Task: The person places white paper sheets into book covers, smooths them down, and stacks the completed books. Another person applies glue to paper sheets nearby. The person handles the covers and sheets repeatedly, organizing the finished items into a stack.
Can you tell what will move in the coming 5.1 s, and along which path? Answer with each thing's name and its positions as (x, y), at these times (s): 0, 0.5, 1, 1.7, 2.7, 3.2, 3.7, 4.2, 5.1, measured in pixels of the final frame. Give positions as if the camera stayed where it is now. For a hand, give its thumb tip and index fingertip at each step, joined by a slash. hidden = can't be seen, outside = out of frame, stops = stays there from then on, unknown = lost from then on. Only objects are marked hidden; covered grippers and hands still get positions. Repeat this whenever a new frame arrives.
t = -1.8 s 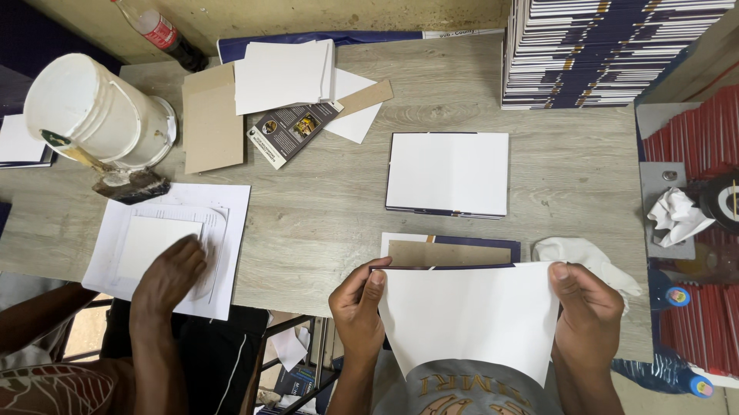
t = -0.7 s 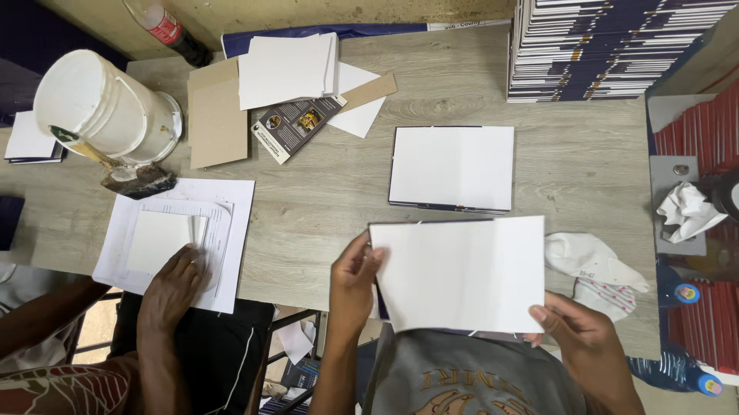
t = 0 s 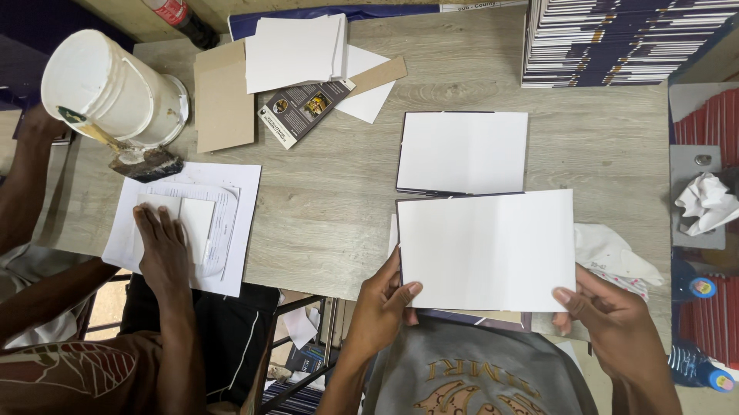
book cover lined with white sheet: (486, 251) (482, 254) (471, 263) (472, 264) (466, 259) (456, 262) (464, 263) stops
white wiping cloth: (610, 256) (610, 256) (610, 256) (588, 248) (402, 196) (476, 206) (451, 225) (499, 207) (546, 267)
left hand: (419, 290)/(407, 245) (413, 288)/(403, 244) (413, 286)/(394, 237) (464, 268)/(414, 222) (518, 332)/(522, 308) (504, 340)/(515, 280) (423, 225)/(417, 200) (403, 217)/(408, 222) (400, 218)/(409, 228)
right hand: (560, 298)/(558, 266) (553, 304)/(555, 272) (530, 307)/(557, 332) (577, 277)/(616, 257) (388, 217)/(415, 233) (479, 217)/(494, 233) (440, 246)/(461, 258) (508, 201)/(524, 228) (552, 281)/(565, 273)

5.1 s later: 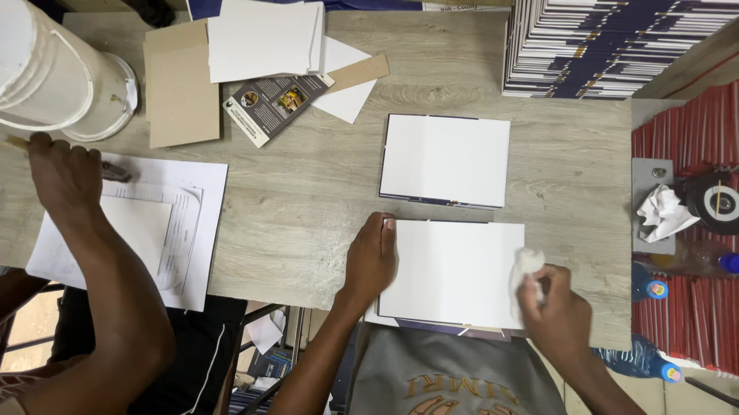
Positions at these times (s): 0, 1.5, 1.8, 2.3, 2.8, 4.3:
small stack of lined book covers: (445, 160) (449, 164) (467, 162) (464, 153) (468, 149) (452, 165)
left hand: (388, 228)/(396, 237) (425, 145)/(413, 156) (425, 154)/(411, 133) (404, 171)/(395, 149) (417, 167)/(402, 143) (425, 160)/(416, 126)
right hand: (531, 289)/(542, 281) (492, 193)/(504, 169) (500, 168)/(502, 155) (494, 179)/(522, 145) (499, 178)/(529, 153) (479, 179)/(506, 193)

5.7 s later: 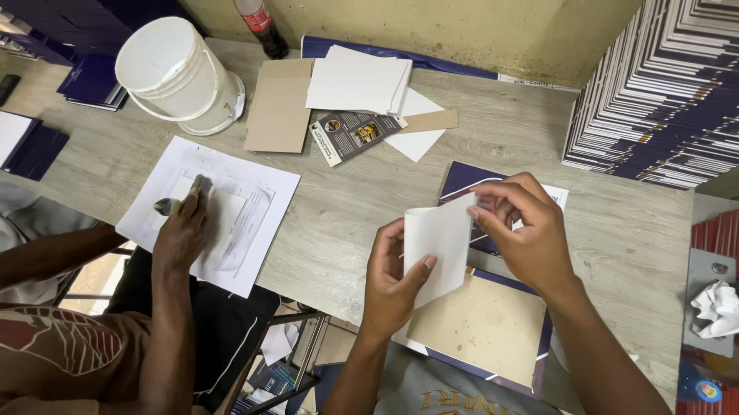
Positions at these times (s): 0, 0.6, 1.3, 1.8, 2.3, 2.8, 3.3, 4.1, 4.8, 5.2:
white paper sheet: (439, 248) (487, 327) (488, 342) (488, 331) (490, 339) (506, 348) (500, 352) (506, 358) (510, 357) (514, 359)
navy and white book cover: (479, 329) (479, 329) (479, 329) (479, 321) (480, 328) (489, 338) (485, 344) (489, 352) stops
left hand: (436, 265)/(416, 227) (440, 301)/(455, 282) (413, 285)/(410, 292) (438, 289)/(417, 265) (422, 280)/(418, 267) (430, 290)/(427, 284) (418, 293)/(412, 290) (418, 299)/(411, 296) (416, 295)/(412, 297) (420, 296)/(417, 301)
right hand: (476, 215)/(476, 192) (499, 316)/(503, 306) (560, 338)/(564, 344) (543, 320)/(559, 298) (559, 321)/(570, 313) (583, 327)/(568, 336) (578, 330)/(573, 338) (588, 336)/(576, 342) (597, 338)/(589, 376) (598, 335)/(580, 342)

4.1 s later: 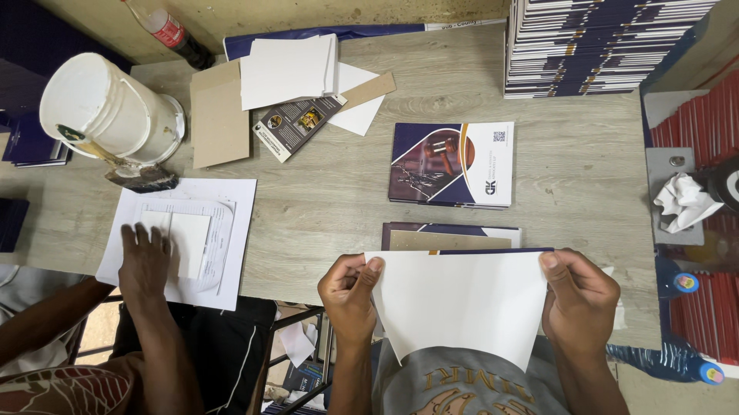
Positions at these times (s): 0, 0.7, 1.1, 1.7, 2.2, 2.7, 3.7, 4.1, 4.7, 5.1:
white wiping cloth: (618, 302) (618, 302) (618, 302) (618, 302) (618, 302) (547, 261) (332, 225) (448, 222) (465, 237) (411, 229)
white paper sheet: (458, 303) (459, 303) (463, 303) (460, 236) (449, 254) (453, 252) (455, 254) (447, 257) (449, 254) (452, 251)
navy and white book cover: (460, 301) (460, 300) (463, 300) (460, 236) (449, 253) (453, 251) (452, 254) (444, 256) (447, 252) (451, 250)
left hand: (378, 269)/(375, 268) (377, 266)/(376, 269) (379, 266)/(379, 271) (404, 277)/(395, 241) (505, 282)/(495, 237) (420, 257)/(373, 223) (497, 314)/(515, 292) (497, 341)/(493, 271) (403, 230)/(385, 218) (396, 230)/(394, 225)
right hand: (549, 261)/(541, 270) (553, 260)/(555, 299) (555, 257)/(544, 269) (542, 278)/(536, 262) (509, 299)/(555, 311) (558, 287)/(578, 278) (399, 248)/(380, 236) (477, 234)/(494, 242) (478, 261)/(496, 274) (413, 259)/(426, 271)

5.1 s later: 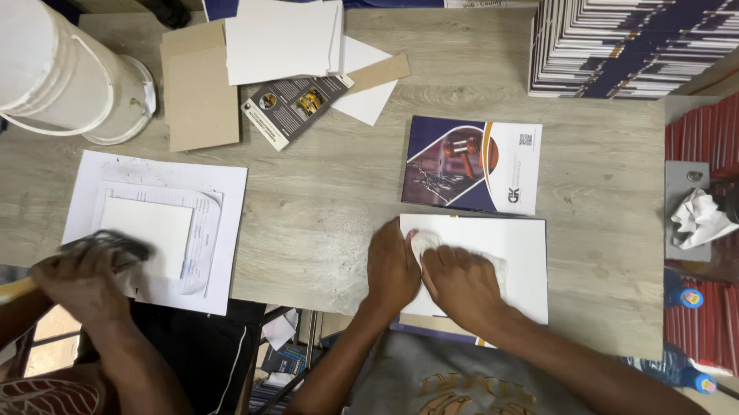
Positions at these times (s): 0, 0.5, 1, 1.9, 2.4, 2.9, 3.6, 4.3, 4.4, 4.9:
stack of unlined book covers: (445, 326) (445, 326) (445, 326) (445, 326) (445, 326) (445, 326) (445, 326) (483, 315) (484, 318) (490, 326)
white wiping cloth: (433, 244) (502, 208) (558, 239) (588, 263) stops
white paper sheet: (473, 267) (474, 271) (471, 271) (469, 165) (471, 166) (470, 166) (473, 172) stops
navy and white book cover: (473, 267) (474, 271) (471, 271) (469, 165) (471, 166) (470, 166) (473, 172) stops
left hand: (413, 241)/(407, 233) (412, 239)/(412, 221) (411, 232)/(420, 219) (423, 141)/(407, 125) (415, 140)/(399, 120) (419, 144)/(408, 127) (388, 212)/(384, 195) (425, 298)/(417, 276) (427, 289)/(425, 275) (442, 295)/(411, 276)
right hand: (429, 272)/(441, 284) (510, 220)/(517, 216) (567, 262)/(568, 241) (506, 165)/(541, 139) (515, 163)/(545, 141) (517, 167)/(545, 143) (578, 259)/(564, 229) (566, 302)/(541, 286) (570, 296)/(542, 285) (582, 287)/(542, 282)

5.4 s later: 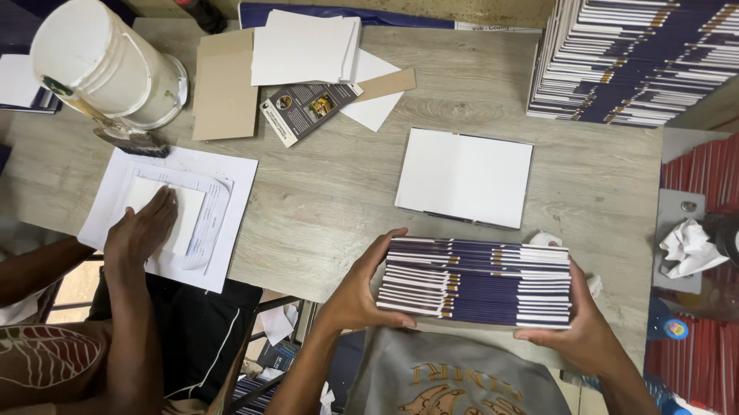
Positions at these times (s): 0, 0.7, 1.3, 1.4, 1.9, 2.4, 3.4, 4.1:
stack of unlined book covers: (476, 282) (467, 298) (452, 308) (456, 305) (459, 306) (458, 304) (447, 293) (438, 301)
white paper sheet: (171, 217) (171, 217) (171, 217) (171, 217) (171, 217) (171, 217) (171, 217) (302, 205)
left hand: (418, 330)/(409, 236) (414, 340)/(401, 258) (412, 351)/(404, 273) (419, 354)/(416, 267) (439, 352)/(449, 277) (429, 340)/(440, 277) (433, 281)/(431, 246) (295, 213)/(277, 207)
right hand: (519, 341)/(560, 257) (500, 343)/(525, 272) (484, 367)/(485, 282) (484, 366)/(484, 284) (483, 364)/(480, 286) (479, 344)/(471, 271) (437, 305)/(453, 325) (433, 307)/(459, 330)

